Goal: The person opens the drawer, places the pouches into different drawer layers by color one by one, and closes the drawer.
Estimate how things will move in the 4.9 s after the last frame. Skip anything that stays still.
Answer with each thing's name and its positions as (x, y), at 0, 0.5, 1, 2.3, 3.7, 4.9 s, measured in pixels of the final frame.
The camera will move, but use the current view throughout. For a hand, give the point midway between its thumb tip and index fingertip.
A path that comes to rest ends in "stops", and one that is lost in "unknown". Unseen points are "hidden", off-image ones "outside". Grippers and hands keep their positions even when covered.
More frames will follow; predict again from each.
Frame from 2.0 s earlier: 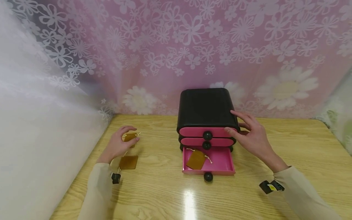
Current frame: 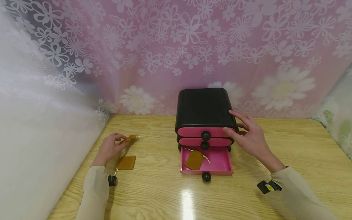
mustard drawstring pouch: (129, 139) (133, 135) (141, 138) (159, 148) (185, 154) (195, 157)
left hand: (132, 141) (137, 139) (145, 142) (163, 152) (186, 156) (198, 161)

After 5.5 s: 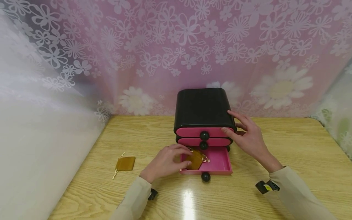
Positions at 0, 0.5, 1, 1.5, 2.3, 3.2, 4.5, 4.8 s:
mustard drawstring pouch: (126, 164) (126, 164) (126, 164) (126, 164) (126, 164) (126, 163) (141, 161) (148, 160)
left hand: (195, 159) (186, 158) (176, 155) (162, 154) (140, 156) (132, 162) (142, 158) (148, 157)

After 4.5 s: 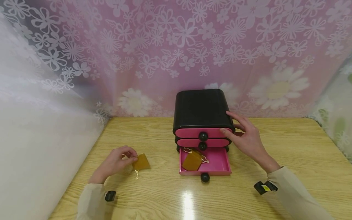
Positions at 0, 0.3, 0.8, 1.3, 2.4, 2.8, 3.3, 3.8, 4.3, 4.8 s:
mustard drawstring pouch: (140, 162) (147, 161) (155, 159) (161, 156) (186, 155) (192, 156) (194, 155) (199, 157) stops
left hand: (141, 159) (147, 158) (154, 158) (159, 155) (183, 154) (189, 154) (191, 155) (195, 156) (192, 158) (181, 151)

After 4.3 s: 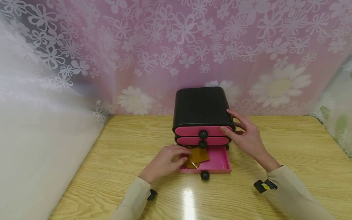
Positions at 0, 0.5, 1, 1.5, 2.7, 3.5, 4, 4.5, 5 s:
left hand: (192, 156) (181, 150) (174, 138) (175, 126) (187, 164) (205, 178) (206, 177) (203, 168) (205, 168)

